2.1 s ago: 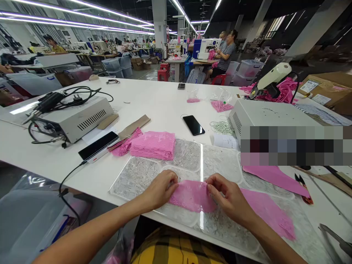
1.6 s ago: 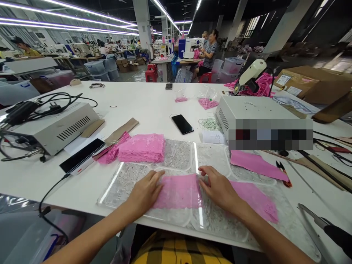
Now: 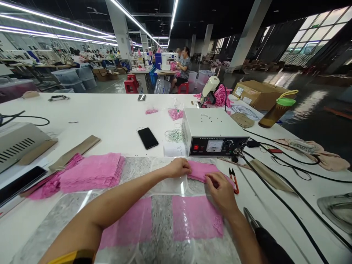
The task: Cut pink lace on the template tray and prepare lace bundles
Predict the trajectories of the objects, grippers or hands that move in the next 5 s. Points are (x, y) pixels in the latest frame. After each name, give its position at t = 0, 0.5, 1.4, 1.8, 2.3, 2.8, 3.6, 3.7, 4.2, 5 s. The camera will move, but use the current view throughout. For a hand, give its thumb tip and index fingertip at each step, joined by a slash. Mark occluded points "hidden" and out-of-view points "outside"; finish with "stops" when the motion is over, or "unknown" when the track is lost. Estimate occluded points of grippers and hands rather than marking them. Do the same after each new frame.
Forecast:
tapered pink fabric piece: hidden (201, 171) (196, 206) (197, 208) (199, 212) (198, 213) (193, 206) (193, 206) (179, 212) (131, 217)
small stack of pink fabric pieces: (203, 172) (200, 182) stops
left hand: (191, 172)/(191, 175) (193, 166)/(193, 167) (179, 218)/(181, 225) (177, 220)/(179, 226) (177, 221)/(178, 228) (180, 221)/(179, 229) (178, 212)/(179, 219) (177, 211)/(177, 220) (170, 206)/(173, 213) (116, 224)/(119, 214)
right hand: (208, 177)/(205, 177) (213, 177)/(210, 176) (223, 214)/(214, 204) (225, 223)/(214, 212) (236, 233)/(232, 216) (230, 233)/(228, 226) (201, 224)/(197, 218) (211, 222)/(206, 218) (187, 200)/(179, 194) (151, 223)/(154, 226)

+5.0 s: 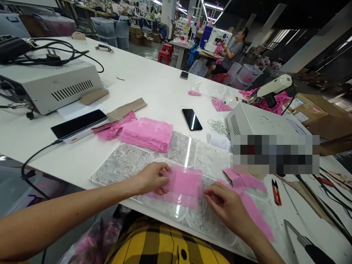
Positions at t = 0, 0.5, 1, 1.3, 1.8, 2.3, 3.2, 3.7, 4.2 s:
tapered pink fabric piece: (181, 182) (182, 183) (176, 188) (185, 182) stops
tapered pink fabric piece: (252, 209) (252, 209) (252, 209) (252, 209) (248, 204) (253, 206) (243, 205) stops
small stack of pink fabric pieces: (245, 180) (245, 180) (245, 180) (245, 180) (245, 180) (245, 180) (245, 178) (236, 175) (231, 173)
left hand: (173, 183)/(171, 176) (173, 178)/(171, 172) (156, 182)/(163, 175) (154, 181)/(158, 176) (232, 199)/(232, 196) (230, 197)/(233, 196) (239, 170)/(231, 160) (232, 167)/(230, 164) (229, 165)/(227, 161)
right hand: (206, 194)/(206, 197) (206, 194)/(204, 200) (200, 203)/(196, 208) (216, 199)/(210, 201) (271, 210)/(265, 207) (276, 221)/(272, 223) (267, 193)/(261, 187) (261, 179)/(253, 178) (256, 176)/(251, 179)

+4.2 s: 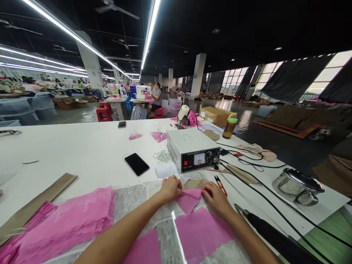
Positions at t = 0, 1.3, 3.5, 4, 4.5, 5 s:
small stack of pink fabric pieces: (189, 199) (190, 189) (22, 205) (29, 200) (37, 195) (37, 195)
left hand: (183, 193)/(181, 190) (181, 190)/(179, 188) (14, 198)/(14, 201) unknown

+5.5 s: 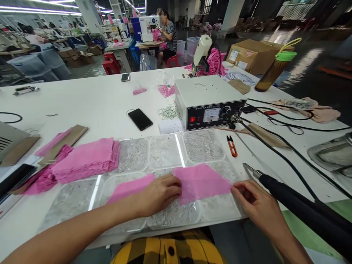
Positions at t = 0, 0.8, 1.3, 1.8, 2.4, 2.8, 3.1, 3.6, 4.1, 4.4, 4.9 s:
black handheld cutting tool: (305, 208) (305, 208) (305, 208) (305, 208) (305, 208) (305, 208) (305, 208) (304, 197) outside (334, 187) (326, 183)
left hand: (180, 194)/(182, 197) (181, 193)/(180, 198) (181, 199)/(186, 198) (181, 200)/(188, 190) (180, 205)/(191, 185) (180, 207)/(191, 186) (191, 201)/(202, 182) (211, 191)/(223, 184) (211, 194)/(224, 187) stops
right hand: (234, 188)/(236, 189) (234, 182)/(236, 187) (231, 184)/(235, 189) (237, 184)/(234, 182) (241, 195)/(229, 184) (240, 194)/(231, 183) (243, 192)/(232, 182) (260, 187)/(296, 179) outside/(335, 184) (338, 204)/(317, 189) (328, 198)/(312, 187)

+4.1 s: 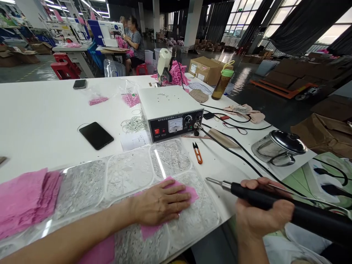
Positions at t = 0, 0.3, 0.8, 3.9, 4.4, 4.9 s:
black handheld cutting tool: (289, 210) (267, 207) (262, 206) hidden hidden hidden
left hand: (179, 219)/(191, 205) (179, 219)/(190, 206) (179, 220)/(192, 206) (131, 240)/(148, 242) outside outside
right hand: (280, 199)/(269, 185) (273, 208)/(259, 194) (266, 205)/(255, 194) unknown

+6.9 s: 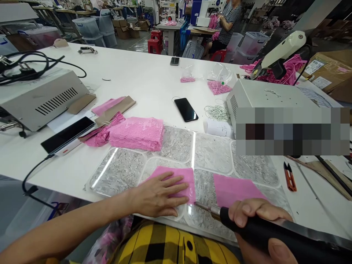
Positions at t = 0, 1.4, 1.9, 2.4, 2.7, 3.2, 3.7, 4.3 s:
black handheld cutting tool: (278, 237) hidden hidden hidden (139, 208) (136, 209) (139, 205) (143, 197)
left hand: (176, 218)/(189, 200) (134, 197)/(138, 197) (134, 197)/(139, 200) (130, 198)/(139, 199) (127, 195)/(140, 198) (128, 197)/(139, 199) (125, 198)/(138, 197) (123, 199)/(134, 198)

